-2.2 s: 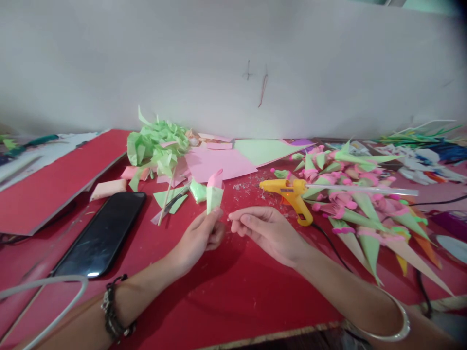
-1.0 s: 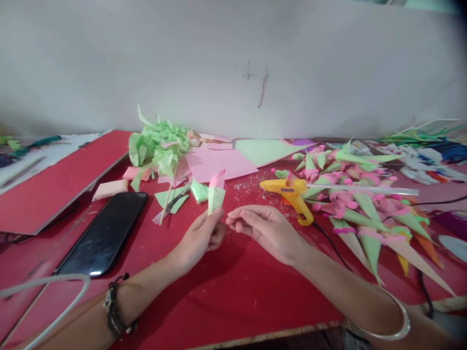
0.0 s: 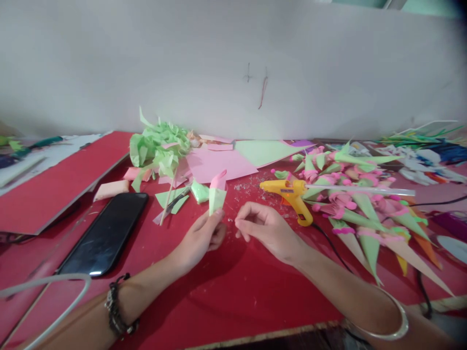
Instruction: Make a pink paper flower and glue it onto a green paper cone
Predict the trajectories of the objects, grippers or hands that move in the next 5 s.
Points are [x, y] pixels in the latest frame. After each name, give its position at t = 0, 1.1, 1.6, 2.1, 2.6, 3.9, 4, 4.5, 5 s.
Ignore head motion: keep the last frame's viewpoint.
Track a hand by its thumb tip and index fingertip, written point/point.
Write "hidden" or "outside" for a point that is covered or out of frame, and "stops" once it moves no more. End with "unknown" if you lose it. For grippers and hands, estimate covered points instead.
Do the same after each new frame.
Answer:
green paper cone with pink flower: [217, 196] [228, 207] [226, 206] [220, 199] [219, 198] [226, 207] [225, 210] [210, 232] [229, 267]
left hand: [225, 209]/[216, 233] [233, 221]/[221, 242] [230, 219]/[224, 239] [224, 211]/[218, 233] [223, 210]/[218, 233] [229, 223]/[223, 237] [230, 226]/[219, 239] [233, 235]/[217, 241] [238, 273]/[224, 266]
right hand: [235, 222]/[241, 225] [243, 223]/[224, 201] [245, 224]/[226, 219] [253, 208]/[250, 198] [249, 208]/[261, 227] [262, 192]/[256, 201] [264, 190]/[259, 196] [246, 208]/[237, 222] [234, 284]/[211, 251]

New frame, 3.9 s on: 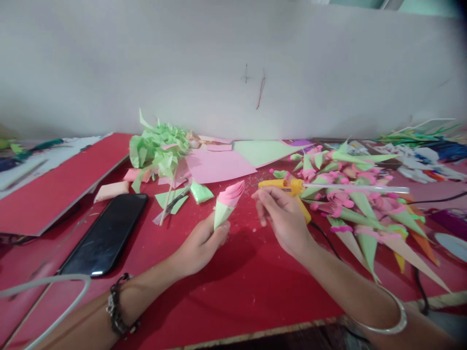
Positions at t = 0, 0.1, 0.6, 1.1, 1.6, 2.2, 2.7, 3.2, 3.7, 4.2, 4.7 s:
green paper cone with pink flower: [225, 207] [223, 210] [208, 231] [228, 266] [231, 278] [243, 231] [245, 222] [239, 218] [237, 223] [232, 233] [229, 237]
left hand: [228, 223]/[222, 237] [228, 225]/[218, 239] [231, 234]/[216, 240] [237, 272]/[223, 265] [239, 290]/[226, 279] [243, 255]/[225, 275] [239, 239]/[240, 235] [240, 240]/[243, 234] [237, 233]/[229, 244] [224, 223]/[219, 238] [199, 200]/[198, 185]
right hand: [260, 192]/[254, 200] [262, 190]/[257, 196] [244, 208]/[235, 222] [232, 282]/[209, 250] [230, 301]/[214, 276] [233, 249]/[223, 221] [233, 237]/[231, 215] [233, 229]/[231, 210] [236, 228]/[237, 194] [240, 212]/[240, 220] [243, 209]/[231, 210]

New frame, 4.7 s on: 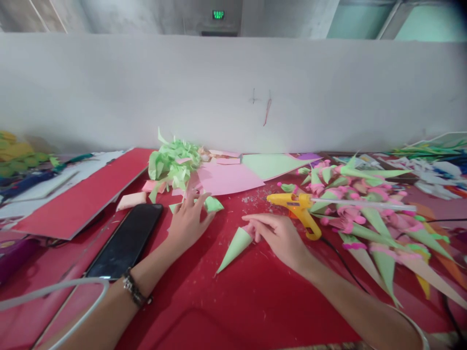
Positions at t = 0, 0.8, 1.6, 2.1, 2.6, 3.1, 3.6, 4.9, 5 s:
small plastic bag of green clay: [212, 204] [219, 219] [233, 238] [213, 216] [197, 214] stops
tiny green clay ball: hidden hidden hidden [271, 209] [253, 221] [256, 214] [250, 220] hidden hidden
left hand: [211, 211]/[210, 197] [222, 224]/[220, 196] [243, 245]/[237, 225] [222, 218]/[216, 208] [236, 237]/[242, 221] [237, 231]/[237, 223] [240, 239]/[239, 229] stops
right hand: [253, 221]/[242, 221] [252, 223]/[242, 211] [242, 242]/[238, 236] [268, 211]/[262, 209] [249, 224]/[245, 229] [256, 215]/[248, 211] [252, 220]/[245, 218] [250, 225]/[243, 222] [251, 222]/[243, 221]

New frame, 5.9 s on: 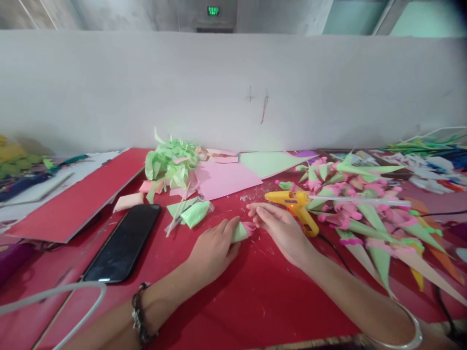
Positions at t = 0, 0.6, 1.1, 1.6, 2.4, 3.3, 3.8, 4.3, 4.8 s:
green paper cone with pink flower: [240, 232] [230, 236] [230, 236] [235, 232] [231, 227] [232, 228] [230, 227] [232, 231] [232, 231]
small plastic bag of green clay: [196, 214] [196, 214] [196, 214] [196, 214] [196, 214] [196, 214] [196, 214] [196, 214] [214, 211]
tiny green clay ball: hidden hidden hidden hidden [261, 205] [251, 214] [250, 213] [256, 232] [256, 232]
left hand: [237, 243]/[240, 222] [160, 222]/[154, 204] [152, 225]/[138, 210] [245, 232]/[231, 215] [242, 238]/[239, 214] [243, 236]/[239, 222] [241, 235]/[237, 221] [217, 213]/[207, 199] [217, 214]/[217, 199]
right hand: [257, 209]/[248, 208] [252, 217]/[245, 216] [251, 220]/[246, 222] [254, 215]/[250, 214] [263, 206]/[256, 201] [254, 217]/[248, 212] [253, 217]/[246, 209] [258, 213]/[252, 211] [254, 219]/[245, 213]

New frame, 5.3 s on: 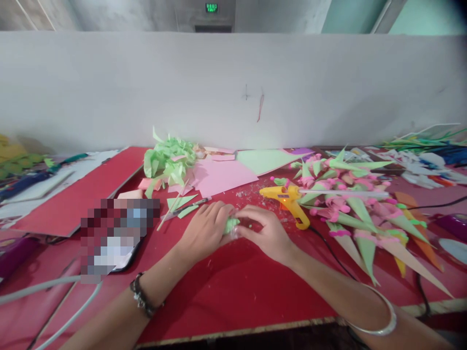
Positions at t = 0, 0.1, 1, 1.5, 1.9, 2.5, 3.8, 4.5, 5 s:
green paper cone with pink flower: [226, 224] [226, 224] [226, 224] [232, 224] [225, 216] [222, 212] [224, 215] [222, 212] [222, 230]
small plastic bag of green clay: [231, 227] [231, 227] [185, 206] [185, 206] [185, 206] [185, 206] [185, 206] [185, 206] hidden
tiny green clay ball: [248, 224] [248, 224] [248, 224] [248, 224] [242, 211] hidden hidden [244, 202] [244, 222]
tiny green clay ball: hidden hidden [241, 209] [242, 207] [242, 205] [242, 203] [246, 206] [246, 201] [246, 221]
left hand: [240, 228]/[232, 213] [241, 229]/[233, 214] [232, 221]/[230, 204] [234, 234]/[236, 215] [225, 223]/[228, 210] [224, 219]/[225, 203] [229, 222]/[227, 207] [228, 215]/[226, 204] [212, 211]/[207, 194]
right hand: [235, 226]/[231, 220] [237, 226]/[234, 224] [244, 212]/[239, 205] [248, 207]/[242, 209] [246, 209]/[245, 212] [253, 202]/[243, 204] [249, 206]/[239, 199] [253, 204]/[246, 188] [253, 204]/[247, 203]

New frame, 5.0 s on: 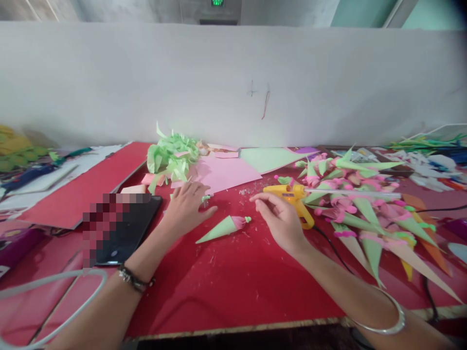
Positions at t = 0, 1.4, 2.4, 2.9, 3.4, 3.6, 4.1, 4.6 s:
green paper cone with pink flower: [225, 227] [225, 227] [226, 206] [238, 218] [239, 219] [239, 219] [231, 218] [225, 227]
small plastic bag of green clay: hidden [210, 201] [196, 205] [196, 205] [196, 205] [196, 205] [196, 205] [205, 200]
tiny green clay ball: [247, 220] [247, 220] [242, 194] [248, 192] [251, 190] [251, 190] [244, 204] [244, 211]
tiny green clay ball: [250, 219] [250, 219] [244, 193] [251, 190] [253, 188] [253, 188] [245, 202] [246, 210]
left hand: [215, 208]/[210, 191] [222, 205]/[211, 196] [231, 206]/[227, 215] [245, 221]/[247, 213] [247, 222]/[247, 205] [247, 223]/[246, 203] [240, 225]/[236, 214] [211, 202]/[205, 187]
right hand: [258, 202]/[251, 201] [263, 196]/[262, 198] [258, 200]/[253, 192] [248, 212]/[245, 212] [249, 210]/[246, 209] [250, 210]/[252, 206] [259, 202]/[257, 204] [254, 206]/[250, 206]

